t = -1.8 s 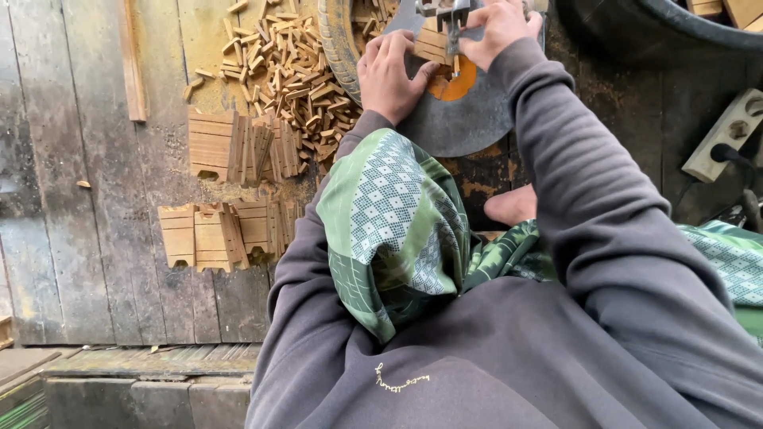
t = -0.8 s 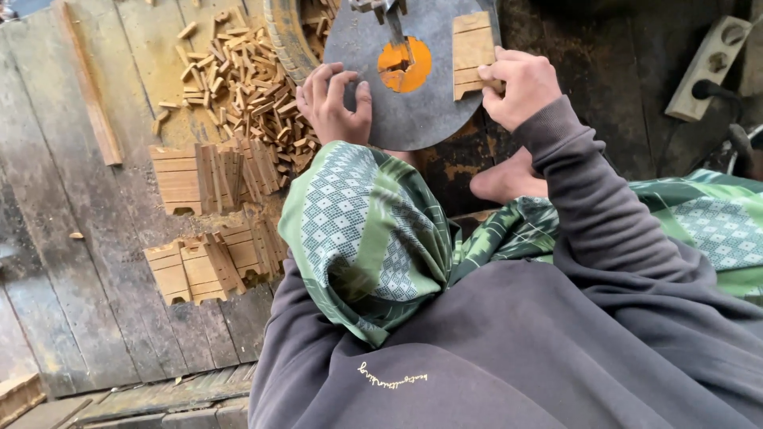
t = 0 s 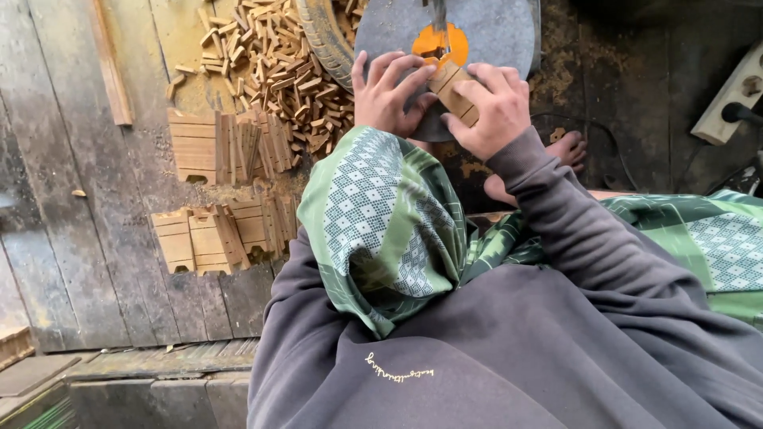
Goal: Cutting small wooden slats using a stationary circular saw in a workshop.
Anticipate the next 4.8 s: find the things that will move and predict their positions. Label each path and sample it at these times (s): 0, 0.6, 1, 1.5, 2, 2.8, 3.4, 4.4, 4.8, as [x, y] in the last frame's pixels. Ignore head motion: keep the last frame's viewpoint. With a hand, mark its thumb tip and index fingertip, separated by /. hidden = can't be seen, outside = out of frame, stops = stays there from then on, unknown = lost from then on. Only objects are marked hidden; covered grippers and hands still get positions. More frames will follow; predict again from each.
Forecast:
grooved wooden slat with notched end: [457, 91] [448, 83] [445, 79] [445, 74] [446, 71] [446, 58] [444, 51] [440, 40] [441, 30]
left hand: [435, 93]/[430, 72] [426, 82]/[431, 66] [424, 79]/[428, 66] [423, 76]/[428, 62] [424, 70]/[426, 62] [428, 76]/[431, 42] [431, 72]/[428, 43] [432, 69]/[423, 43] [426, 58]/[410, 63]
right hand: [445, 120]/[456, 90] [434, 105]/[449, 79] [432, 101]/[445, 77] [433, 99]/[445, 77] [441, 96]/[449, 77] [451, 80]/[452, 66] [445, 67]/[452, 53] [447, 53]/[445, 46] [445, 41]/[446, 29]

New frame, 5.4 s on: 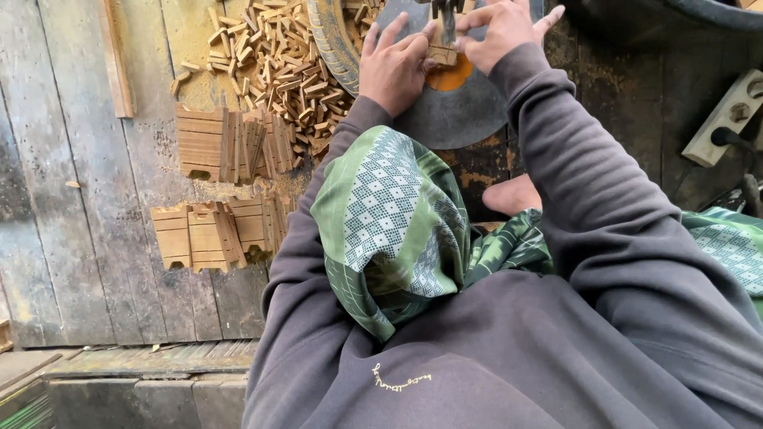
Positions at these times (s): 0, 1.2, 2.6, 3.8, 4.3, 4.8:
grooved wooden slat with notched end: [448, 36] outside outside outside outside outside
left hand: [432, 58]/[431, 38] [461, 84]/[465, 77] outside outside outside outside
right hand: [454, 41]/[458, 33] [631, 26]/outside outside outside outside outside

